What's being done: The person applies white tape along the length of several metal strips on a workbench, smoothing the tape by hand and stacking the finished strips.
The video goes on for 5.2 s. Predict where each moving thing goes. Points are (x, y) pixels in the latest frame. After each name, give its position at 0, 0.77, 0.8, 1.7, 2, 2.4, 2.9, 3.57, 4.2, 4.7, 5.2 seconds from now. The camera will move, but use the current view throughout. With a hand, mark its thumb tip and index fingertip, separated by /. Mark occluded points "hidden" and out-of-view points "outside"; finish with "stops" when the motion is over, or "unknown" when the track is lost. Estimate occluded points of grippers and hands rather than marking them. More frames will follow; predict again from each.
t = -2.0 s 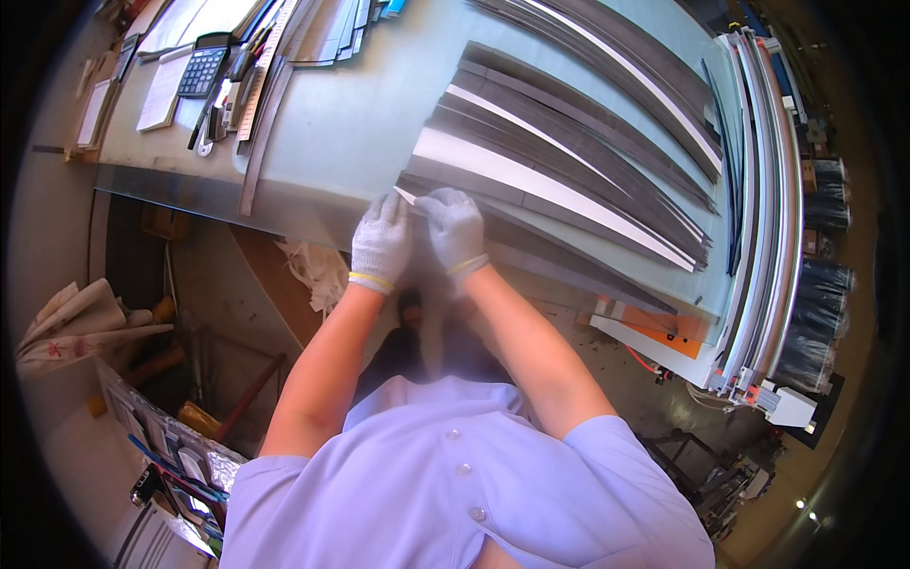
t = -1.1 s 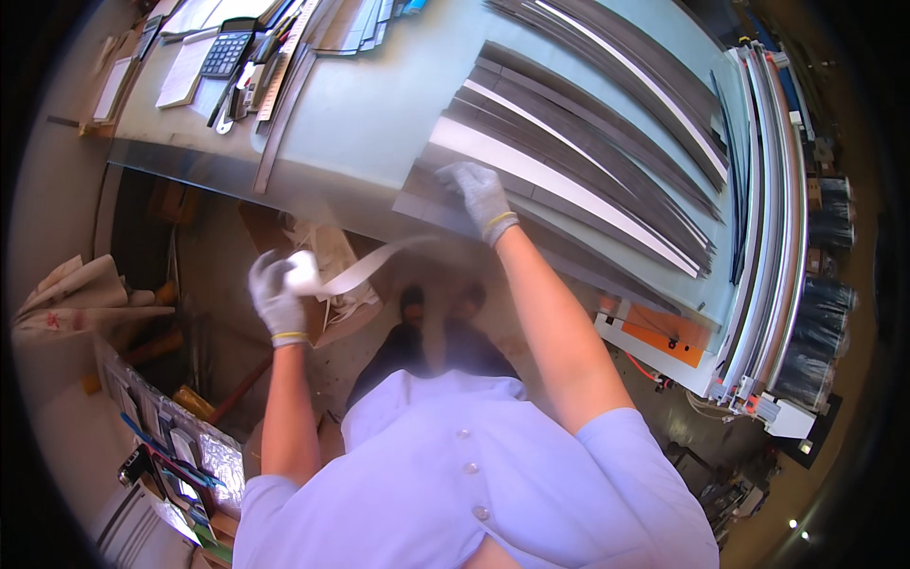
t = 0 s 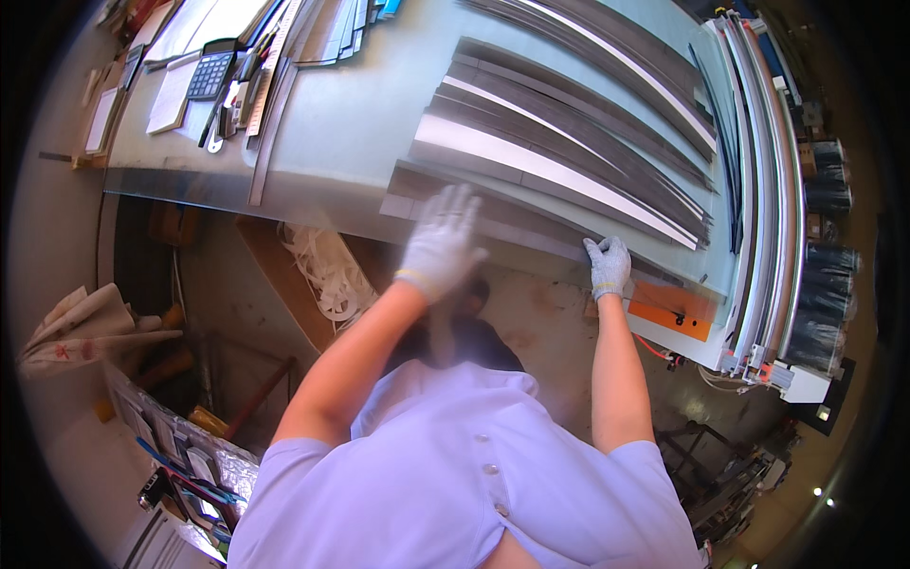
long tapered gray strip: (543, 233) (527, 237) (524, 235) (592, 253) (593, 261) (626, 213) (600, 128) (617, 128) stops
long tapered gray strip: (563, 179) (563, 179) (563, 179) (563, 179) (563, 179) (563, 179) (563, 179) (566, 227) (609, 229) stops
length of white tape: (563, 174) (563, 174) (563, 174) (563, 174) (563, 174) (563, 174) (563, 174) (571, 223) (618, 224) (627, 225) (627, 225)
small metal blade: hidden hidden hidden (704, 278) (704, 278) (704, 278) (704, 278) (693, 296) (699, 280) (690, 267) (693, 267)
left hand: (476, 249)/(470, 196) (463, 248)/(461, 195) (473, 256)/(475, 202) (505, 260)/(507, 210) (491, 274)/(506, 224) (535, 165)/(550, 148) (540, 102)/(556, 77) (589, 223)/(596, 187) (659, 282)/(674, 262) stops
right hand: (586, 241)/(601, 252) (577, 243)/(593, 251) (575, 239)/(590, 248) (647, 290)/(664, 265) (648, 285)/(661, 264) (680, 258)/(686, 241) (697, 291)/(701, 287) (673, 317)/(682, 300) (689, 285)/(690, 281) (684, 271)/(684, 268) (686, 272)/(688, 267)

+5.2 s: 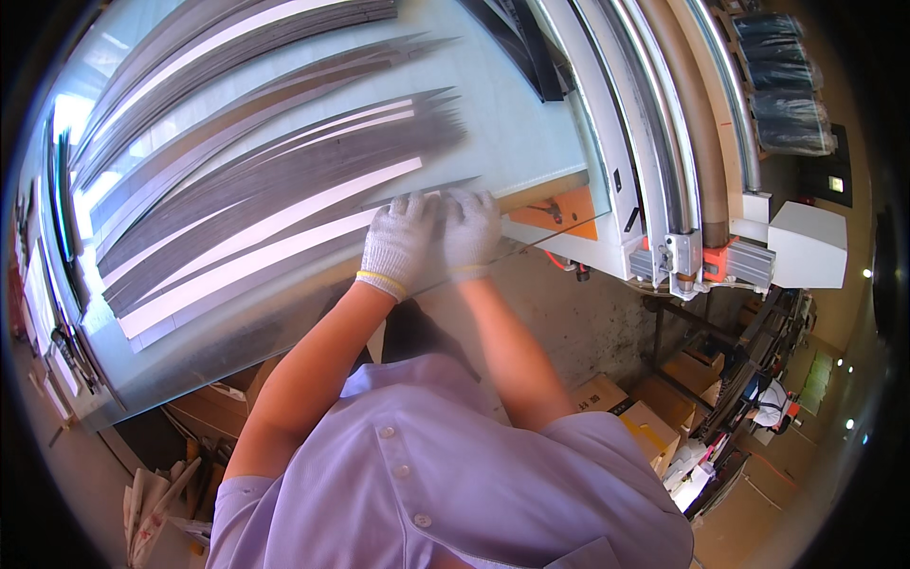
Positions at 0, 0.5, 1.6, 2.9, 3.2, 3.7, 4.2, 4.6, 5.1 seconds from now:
length of white tape: (279, 249) (279, 249) (279, 249) (277, 248) (276, 248) (275, 247) (259, 254) (255, 263) (233, 279)
small metal blade: (444, 198) (444, 198) (488, 192) stops
left hand: (423, 236)/(432, 194) (421, 237)/(433, 194) (415, 244)/(419, 208) (402, 250)/(404, 216) (394, 250)/(399, 218) (371, 257)/(374, 227) (311, 269)/(309, 238) (342, 275)/(334, 242) (307, 289)/(300, 258)
right hand: (450, 202)/(451, 193) (452, 203)/(451, 194) (434, 210)/(432, 199) (418, 230)/(422, 223) (412, 232)/(412, 222) (397, 272)/(391, 260) (380, 353)/(368, 338) (355, 239)/(361, 217) (314, 309)/(317, 310)

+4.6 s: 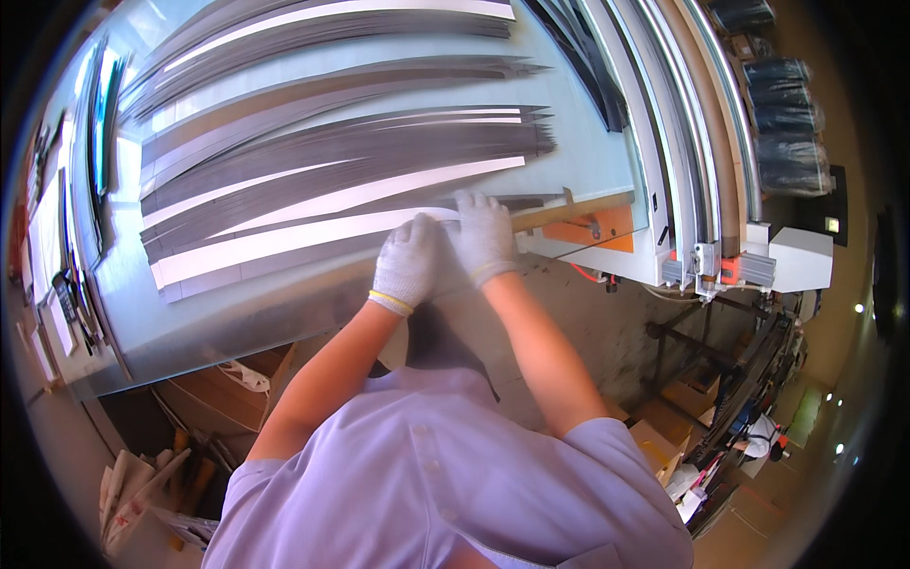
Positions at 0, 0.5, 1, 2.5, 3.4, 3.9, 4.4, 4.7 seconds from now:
length of white tape: (341, 228) (332, 232) (286, 286) (269, 374) (269, 330) (269, 317) (220, 405) (173, 454)
left hand: (431, 252)/(428, 219) (393, 261)/(390, 231) (294, 273)/(289, 246) (217, 316)/(206, 297) (215, 315)/(201, 300) (204, 303)/(198, 292) (172, 444)/(160, 435) (139, 498)/(129, 490)
right hand: (454, 218)/(463, 199) (415, 275)/(417, 276) (409, 397)/(401, 389) (309, 395)/(291, 387) (209, 302)/(202, 300) (221, 274)/(218, 270) (219, 268)/(218, 263) (248, 262)/(249, 259)

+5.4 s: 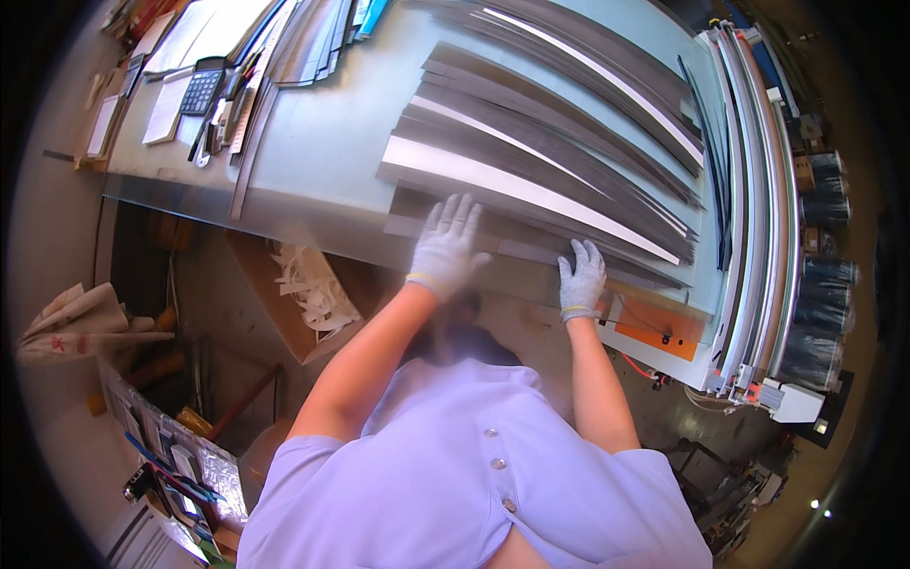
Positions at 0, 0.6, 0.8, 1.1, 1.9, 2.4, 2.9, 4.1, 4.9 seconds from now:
long tapered gray strip: (540, 246) (535, 253) (544, 247) (584, 197) (599, 145) stops
long tapered gray strip: (540, 201) (540, 201) (540, 201) (540, 201) (540, 201) (540, 201) (540, 201) (550, 243) (575, 257)
length of white tape: (540, 195) (540, 195) (540, 195) (540, 195) (540, 195) (540, 195) (540, 195) (545, 235) (576, 250)
small metal blade: (688, 298) (688, 298) (688, 298) (685, 303) (684, 331) (676, 265) (677, 265) hidden hidden
left hand: (474, 252)/(464, 200) (493, 273)/(513, 229) (509, 250)/(523, 231) (530, 172)/(548, 159) (644, 279)/(658, 264) (651, 278)/(662, 261) (654, 278)/(665, 261) (607, 287)/(618, 254) (639, 300)/(651, 284)
right hand: (560, 260)/(575, 241) (563, 263)/(579, 248) (608, 287)/(617, 278) (674, 310)/(680, 309) (673, 332)/(678, 330) (672, 269)/(674, 267) (671, 269)/(674, 268) (648, 288)/(652, 280) (664, 291)/(665, 287)

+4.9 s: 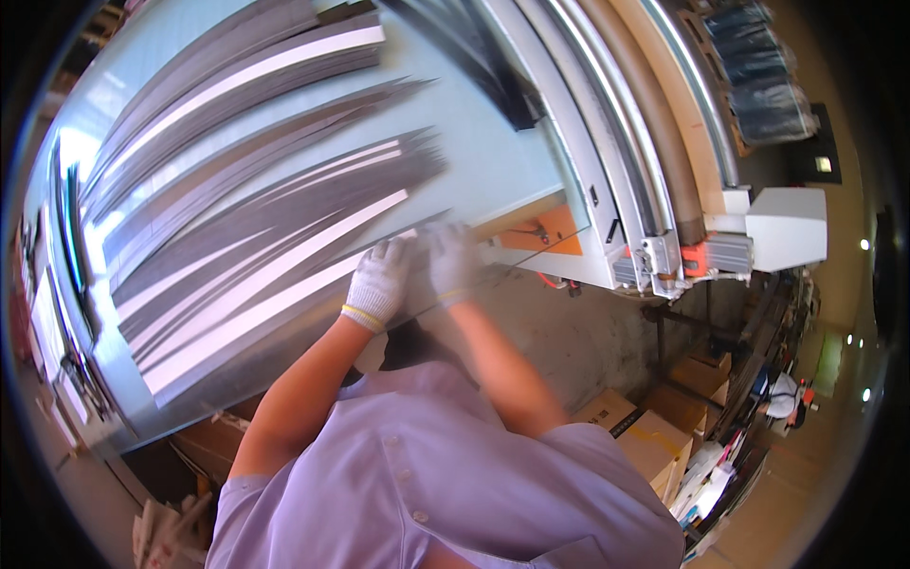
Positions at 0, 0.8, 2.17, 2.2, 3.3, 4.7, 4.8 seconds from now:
length of white tape: (277, 303) (277, 302) (277, 302) (277, 302) (277, 302) (263, 310) (256, 316)
small metal blade: hidden (423, 235) (423, 235) (423, 235) (463, 222) stops
left hand: (406, 271)/(408, 241) (412, 268)/(414, 232) (411, 268)/(413, 235) (411, 268)/(412, 235) (401, 277)/(402, 249) (335, 308)/(338, 280) (321, 314)/(322, 287)
right hand: (431, 235)/(429, 229) (431, 234)/(430, 229) (432, 234)/(428, 228) (432, 235)/(427, 228) (415, 234)/(422, 229) (389, 351)/(382, 345) (384, 376)/(378, 371)

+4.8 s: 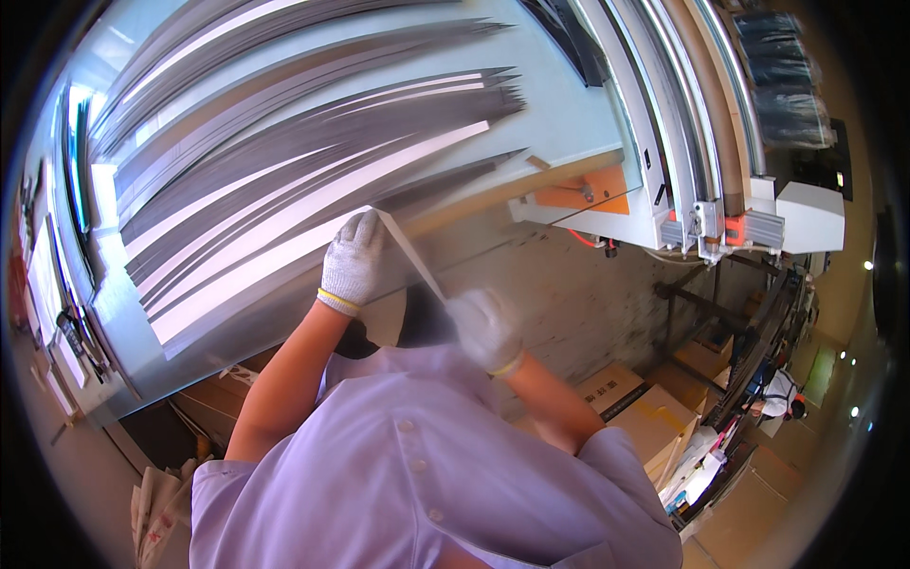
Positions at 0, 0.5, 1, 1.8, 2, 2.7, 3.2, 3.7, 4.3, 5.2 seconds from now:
long tapered gray strip: (309, 249) (309, 249) (309, 249) (309, 249) (309, 249) (309, 249) (309, 249) (309, 249) (302, 237) (327, 207)
length of white tape: (306, 242) (285, 246) (287, 253) (238, 444) (256, 444) (263, 342) (245, 360) (249, 354) (211, 356) (195, 461)
left hand: (372, 248)/(378, 218) (308, 277)/(306, 247) (323, 274)/(319, 244) (208, 336)/(199, 324) (199, 339)/(192, 330) (197, 335)/(186, 322) (196, 337)/(180, 326) (182, 334)/(171, 323) (189, 371)/(187, 365) (150, 474)/(143, 467)
right hand: (455, 311)/(451, 304) (456, 376)/(463, 358) (332, 241)/(334, 238) (319, 477)/(308, 475) (342, 463)/(324, 459) (203, 315)/(205, 288) (187, 337)/(187, 334) (189, 335)/(182, 332) (216, 286)/(214, 278) (306, 233)/(313, 231)

